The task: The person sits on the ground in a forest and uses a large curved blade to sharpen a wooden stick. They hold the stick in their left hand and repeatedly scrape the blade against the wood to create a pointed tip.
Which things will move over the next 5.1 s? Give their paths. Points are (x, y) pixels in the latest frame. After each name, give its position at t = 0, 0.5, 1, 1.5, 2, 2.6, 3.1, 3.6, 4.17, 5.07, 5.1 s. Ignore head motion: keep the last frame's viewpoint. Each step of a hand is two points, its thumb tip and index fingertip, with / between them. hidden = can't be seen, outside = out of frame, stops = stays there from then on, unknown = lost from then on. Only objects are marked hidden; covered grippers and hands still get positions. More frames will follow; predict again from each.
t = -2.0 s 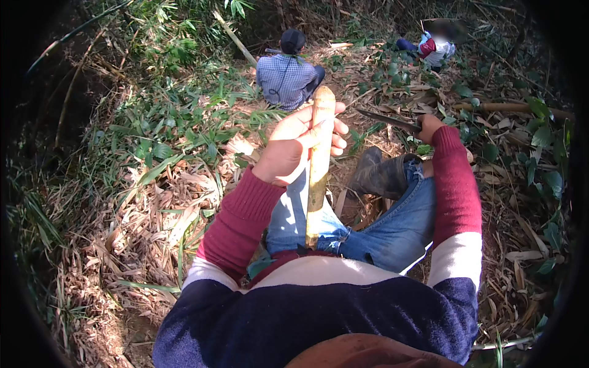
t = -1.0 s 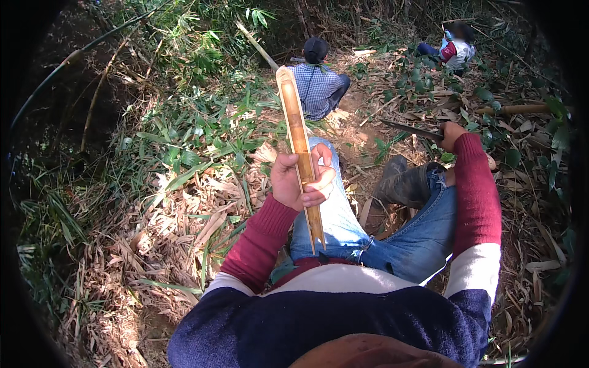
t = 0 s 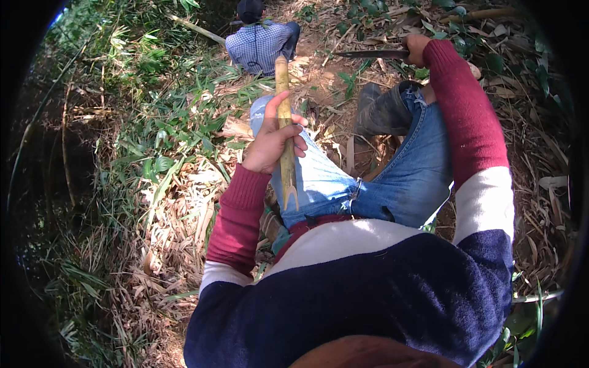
forked bamboo stick: (286, 132) (287, 112) (280, 85) (267, 80) (278, 83) (282, 89) (284, 100) (259, 117) (287, 128) (274, 145) (273, 144)
large curved machete with holes: (381, 53) (381, 51) (383, 51) (383, 44) (381, 47) (381, 42) (381, 38) (394, 39) (274, 36) (324, 51) (323, 46)
left hand: (296, 129)/(284, 95) (296, 108)/(320, 99) (286, 92)/(298, 94) (252, 85)/(283, 79) (292, 113)/(280, 106) (306, 131)/(287, 125) (276, 121)/(294, 96) (252, 113)/(287, 93) (280, 91)/(305, 99) (268, 123)/(293, 115) (261, 121)/(287, 111)

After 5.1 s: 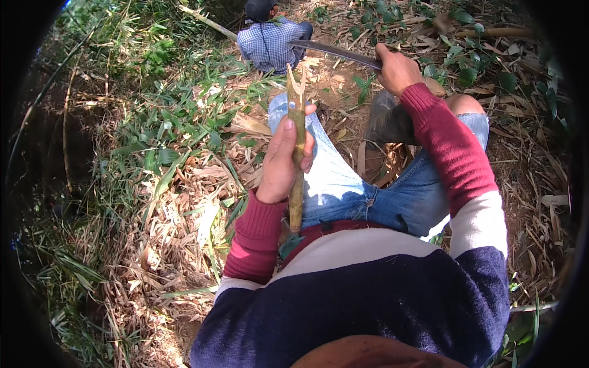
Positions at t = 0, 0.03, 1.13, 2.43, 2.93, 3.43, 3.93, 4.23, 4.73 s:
forked bamboo stick: (297, 145) (297, 144) (299, 145) (324, 149) (314, 143) (310, 144) (312, 155) (310, 157) (296, 154)
large curved machete with holes: (348, 54) (347, 49) (288, 106) (313, 62) (322, 33) (312, 38) (289, 124) (294, 121) (351, 28)
left hand: (295, 122)/(319, 117) (288, 119)/(313, 112) (299, 106)/(314, 117) (343, 123)/(341, 118) (317, 113)/(333, 115) (319, 111)/(326, 104) (320, 121)/(327, 134) (317, 122)/(324, 139) (300, 118)/(311, 117)
right hand: (381, 63)/(382, 54) (380, 62)/(383, 52) (338, 100)/(333, 77) (356, 74)/(361, 58) (362, 62)/(371, 51) (360, 69)/(367, 54) (338, 97)/(340, 86) (338, 94)/(338, 84) (373, 54)/(383, 43)

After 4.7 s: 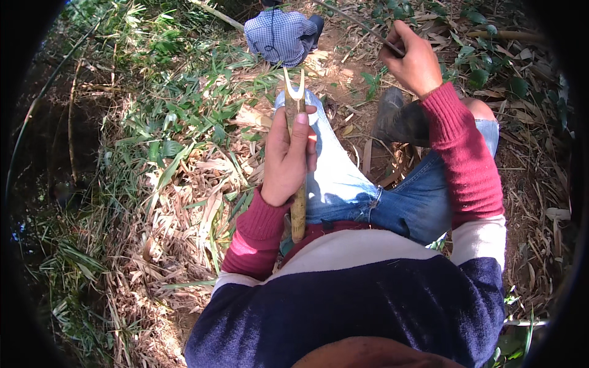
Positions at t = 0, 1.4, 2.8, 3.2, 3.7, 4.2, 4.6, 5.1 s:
forked bamboo stick: (298, 153) (306, 148) (311, 150) (311, 152) (309, 154) (309, 155) (305, 148) (308, 154)
large curved machete with holes: (359, 23) (298, 39) (289, 60) (287, 59) (286, 73) (279, 106) (323, 28) (269, 130)
left hand: (302, 116)/(315, 115) (300, 111)/(317, 102) (298, 114)/(324, 118) (306, 112)/(324, 114) (306, 110)/(322, 110) (301, 117)/(318, 122) (291, 112)/(313, 102) (305, 123)/(321, 131)
right hand: (381, 51)/(392, 39) (352, 63)/(360, 46) (345, 76)/(351, 54) (346, 75)/(352, 53) (342, 87)/(346, 68) (331, 96)/(329, 81) (364, 56)/(370, 45) (323, 120)/(326, 91)

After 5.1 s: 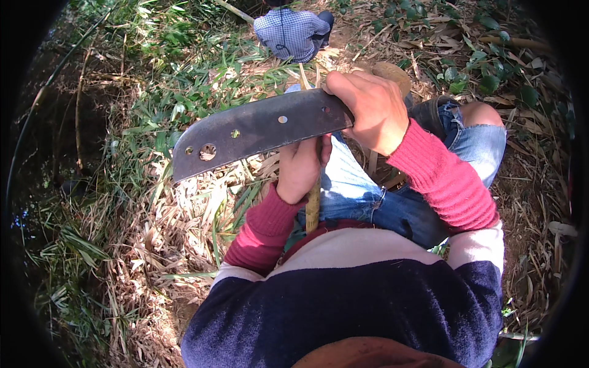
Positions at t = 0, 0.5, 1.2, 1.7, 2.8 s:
forked bamboo stick: (315, 152) (349, 158) (313, 144) (211, 139) outside
large curved machete with holes: (276, 125) (347, 30) (366, 16) outside (402, 35)
left hand: (313, 120)/(329, 129) (348, 146)/(368, 136) (295, 108)/(329, 96) (183, 113)/(193, 104) unknown
right hand: (331, 118)/(336, 89) (391, 43)/(388, 37) (369, 43)/(380, 42) (442, 7)/(451, 13) (457, 67)/(452, 45)

